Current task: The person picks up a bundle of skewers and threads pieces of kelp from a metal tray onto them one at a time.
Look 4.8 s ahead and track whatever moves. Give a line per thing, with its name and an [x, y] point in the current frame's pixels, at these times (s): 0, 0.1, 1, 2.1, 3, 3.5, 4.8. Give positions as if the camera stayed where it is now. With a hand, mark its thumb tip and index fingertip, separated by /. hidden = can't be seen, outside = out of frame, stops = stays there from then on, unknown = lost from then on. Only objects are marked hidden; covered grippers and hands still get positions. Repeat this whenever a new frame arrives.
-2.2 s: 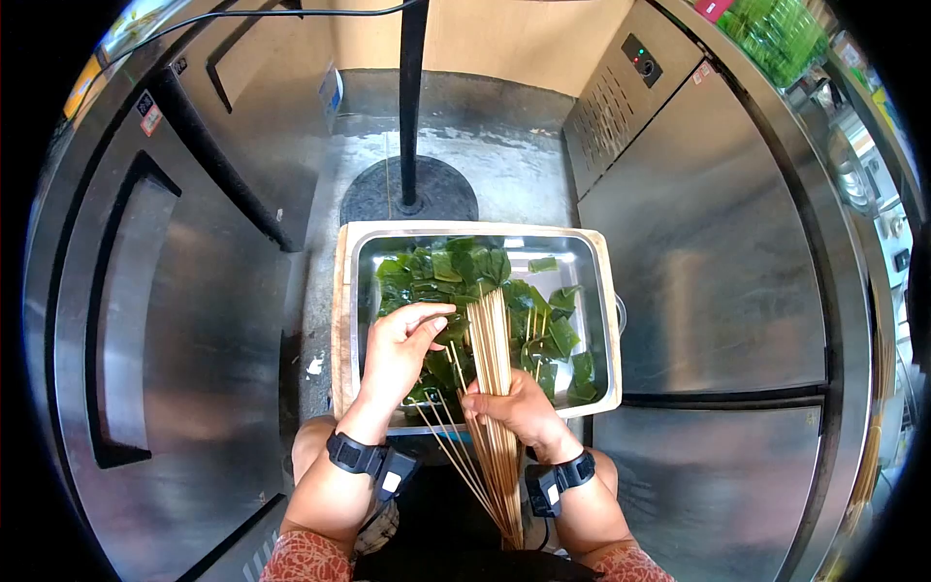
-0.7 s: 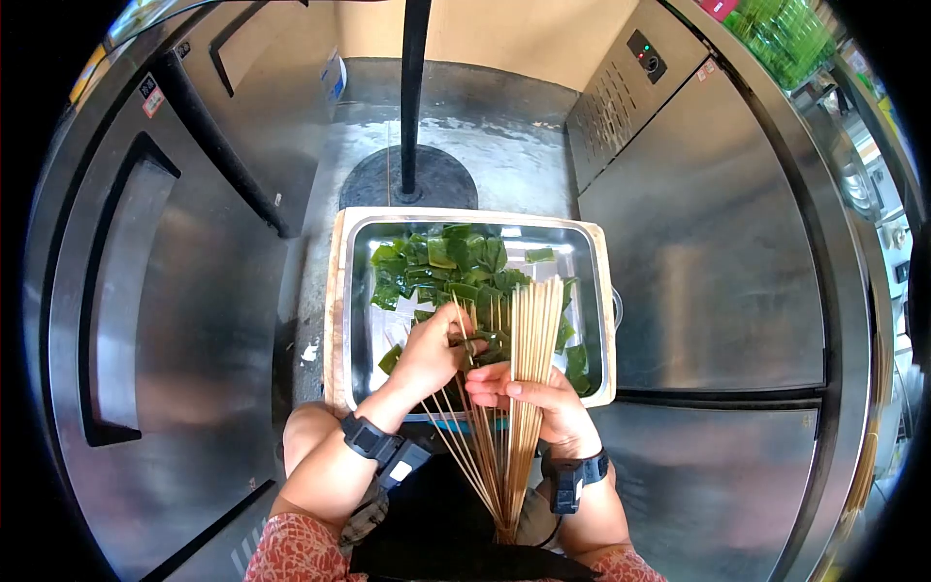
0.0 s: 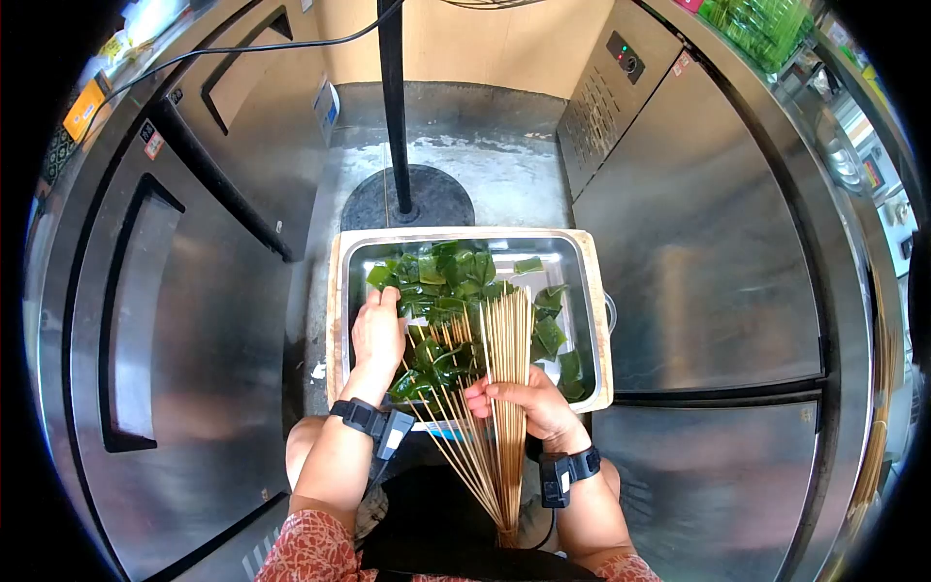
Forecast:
bundle of bamboo skewers: [502, 407] [501, 409] [481, 405] [475, 405] [471, 407] [472, 408] [486, 407]
green kelp piece: hidden hidden [405, 317] [428, 298] [424, 313] [429, 325] [464, 364]
left hand: [400, 322]/[394, 295] [398, 321]/[393, 298] [392, 322]/[387, 315] [420, 306]/[421, 289] [414, 309]/[425, 301] [420, 318]/[431, 315] [451, 359]/[456, 351]
right hand: [492, 386]/[483, 380] [489, 387]/[480, 380] [459, 386]/[459, 377] [449, 385]/[451, 380] [445, 393]/[447, 388] [446, 392]/[448, 388] [461, 386]/[462, 377]

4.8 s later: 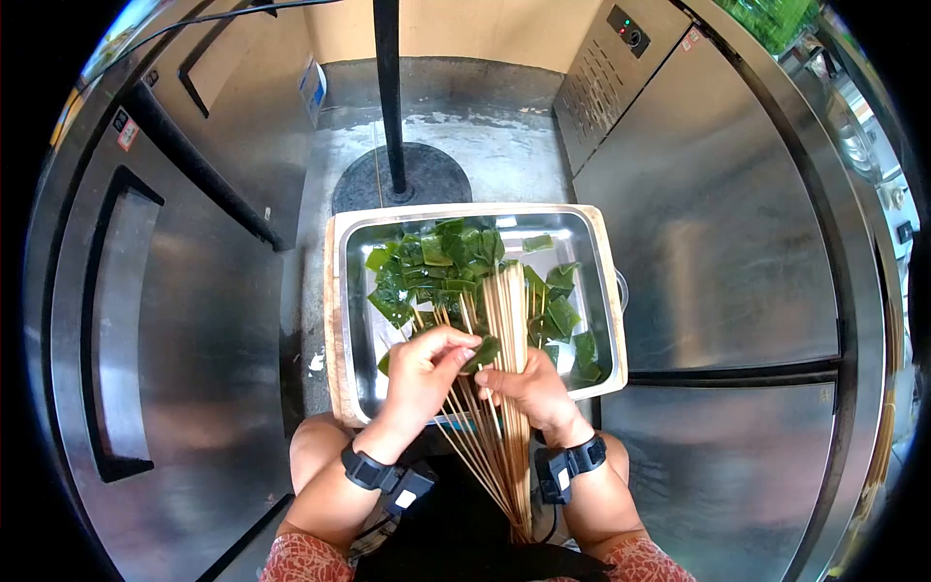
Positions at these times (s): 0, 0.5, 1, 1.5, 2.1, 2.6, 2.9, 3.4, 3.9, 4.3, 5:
green kelp piece: [482, 354] [476, 335] [457, 352] hidden hidden hidden hidden hidden hidden hidden hidden
green kelp piece: [391, 303] [391, 303] [397, 299] [401, 296] [418, 276] [422, 278] [444, 297] [420, 282] [446, 305] [445, 310] [443, 314]
left hand: [467, 349]/[472, 339] [465, 339]/[458, 334] [408, 307]/[401, 288] [397, 313]/[391, 293] [396, 274]/[398, 274] [427, 289]/[427, 270] [448, 314]/[448, 298] [433, 287]/[422, 269] [430, 297]/[438, 292] [430, 304]/[429, 283] [425, 298]/[425, 282]
right hand: [479, 377]/[479, 367] [500, 372]/[499, 365] [503, 383]/[497, 376] [499, 383]/[495, 375] [484, 382]/[482, 376] [468, 382]/[471, 375] [470, 380]/[472, 373] [465, 386]/[467, 378] stops

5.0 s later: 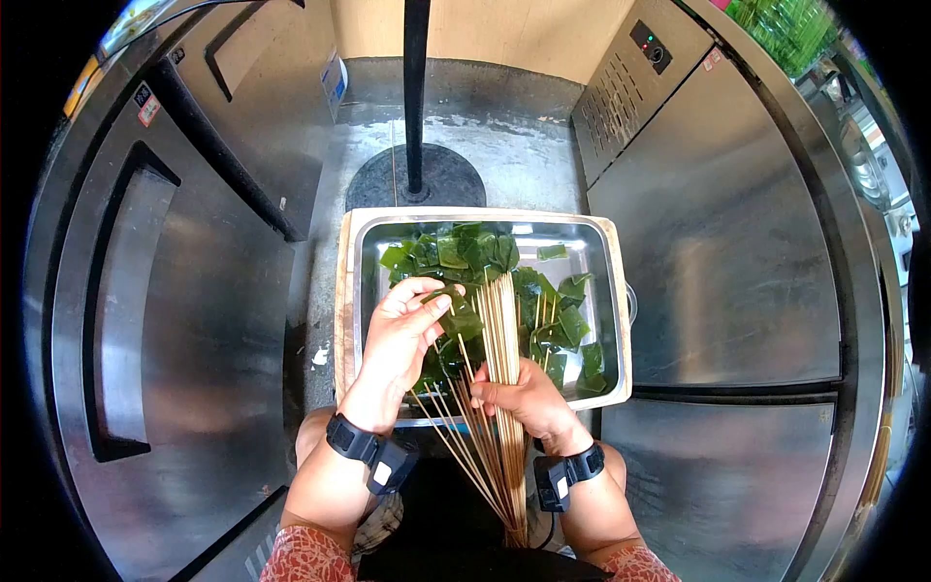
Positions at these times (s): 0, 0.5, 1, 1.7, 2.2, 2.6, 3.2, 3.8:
bundle of bamboo skewers: [503, 404] [507, 403] [515, 403] [529, 405] [520, 402] [505, 402] stops
green kelp piece: [460, 316] [468, 321] [484, 342] [485, 348] hidden hidden hidden hidden
green kelp piece: hidden hidden hidden [414, 284] [425, 274] [440, 280] [456, 296] [451, 293]
left hand: [443, 298]/[443, 283] [455, 311]/[457, 301] [472, 331]/[465, 326] [422, 308]/[414, 287] [418, 274]/[416, 265] [439, 286]/[438, 276] [449, 303]/[456, 288] [445, 289]/[446, 263]
right hand: [474, 389]/[476, 382] [478, 385]/[481, 378] [493, 374]/[497, 367] [513, 382]/[507, 379] [502, 379]/[497, 367] [478, 383]/[481, 377] stops

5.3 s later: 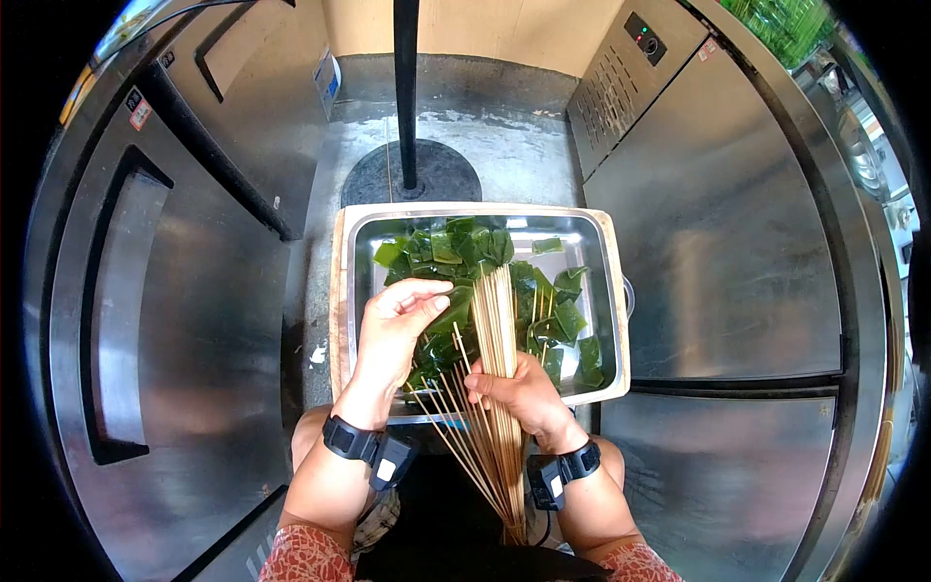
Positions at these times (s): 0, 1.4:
green kelp piece: [452, 307] [469, 346]
left hand: [444, 301]/[446, 284] [416, 302]/[402, 278]
right hand: [469, 380]/[471, 375] [500, 378]/[495, 374]

